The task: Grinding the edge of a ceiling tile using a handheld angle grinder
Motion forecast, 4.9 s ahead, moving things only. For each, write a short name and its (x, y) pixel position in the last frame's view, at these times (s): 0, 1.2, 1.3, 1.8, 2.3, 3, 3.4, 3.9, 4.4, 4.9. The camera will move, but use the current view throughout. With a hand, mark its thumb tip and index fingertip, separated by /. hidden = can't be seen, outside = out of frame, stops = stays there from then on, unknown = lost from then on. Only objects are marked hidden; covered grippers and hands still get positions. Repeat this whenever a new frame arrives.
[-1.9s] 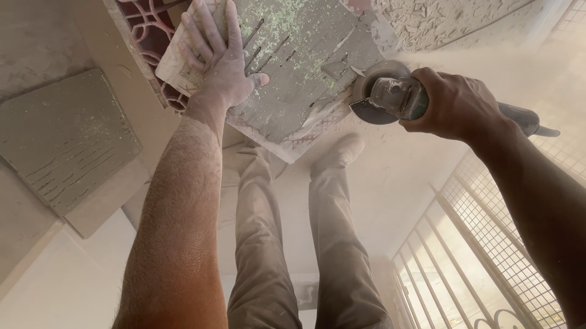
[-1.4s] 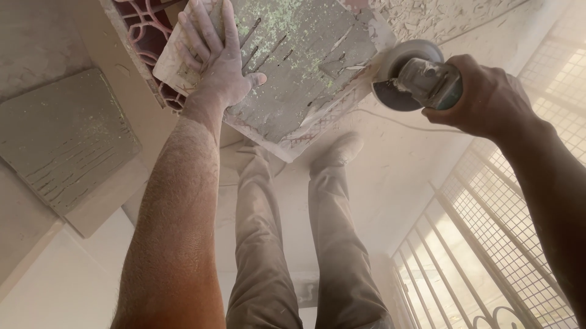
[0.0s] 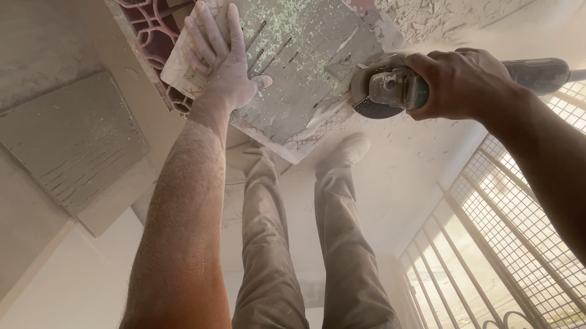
dark corded angle grinder: (441, 86) (447, 64) (436, 69) (435, 76) (431, 82) (415, 96) (413, 101) (398, 109) (397, 110) (382, 124)
left hand: (266, 81)/(229, 5) (266, 82)/(228, 7) (264, 82)/(229, 7) (269, 82)/(228, 5) (270, 80)/(230, 8) (272, 80)/(232, 10) (273, 80)/(233, 13) (273, 80)/(234, 13) (275, 79)/(238, 15) (276, 80)/(240, 14)
right hand: (413, 114)/(398, 63) (418, 105)/(401, 72) (411, 110)/(395, 80) (400, 114)/(384, 75) (401, 115)/(377, 68) (387, 131)/(372, 97) (386, 127)/(366, 75) (373, 140)/(358, 113) (369, 140)/(355, 99) (361, 150)/(349, 124)

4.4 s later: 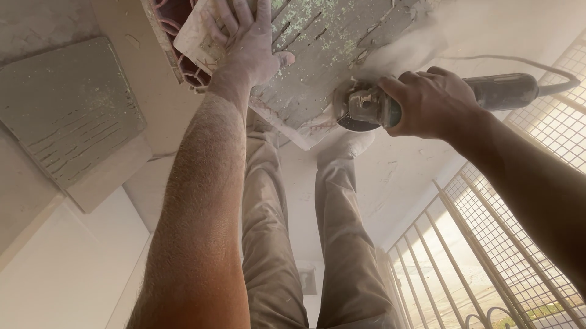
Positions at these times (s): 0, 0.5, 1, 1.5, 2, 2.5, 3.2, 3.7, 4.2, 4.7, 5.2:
dark corded angle grinder: (421, 101) (403, 114) (398, 119) (399, 130) (381, 130) (378, 137) (360, 139) (402, 114) (370, 164) (351, 146) (337, 150)
left hand: (294, 58)/outside (296, 58)/outside (293, 57)/outside (292, 59)/outside (292, 60)/outside (293, 60)/(273, 13) (294, 61)/(278, 20) (293, 63)/(279, 15) (293, 61)/(277, 15) (296, 55)/(277, 39) (294, 61)/(282, 25)
right hand: (388, 129)/(377, 86) (377, 140)/(367, 112) (372, 141)/(366, 108) (373, 153)/(365, 122) (356, 154)/(346, 118) (354, 160)/(346, 128) (335, 157)/(329, 124) (380, 129)/(387, 84) (356, 178)/(362, 145) (324, 169)/(321, 137) (324, 160)/(310, 129)

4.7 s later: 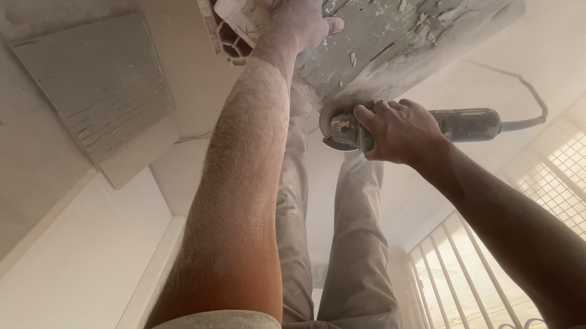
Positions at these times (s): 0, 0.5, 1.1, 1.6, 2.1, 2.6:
dark corded angle grinder: (397, 128) (383, 130) (394, 125) (419, 112) (385, 142) (422, 124)
left hand: (344, 24)/(324, 7) (342, 31)/outside (345, 24)/(321, 14) (347, 27)/(322, 17) (343, 28)/outside (343, 24)/outside
right hand: (365, 152)/(364, 117) (368, 141)/(354, 108) (367, 144)/(368, 109) (394, 127)/(404, 83) (365, 157)/(370, 118) (400, 137)/(413, 101)

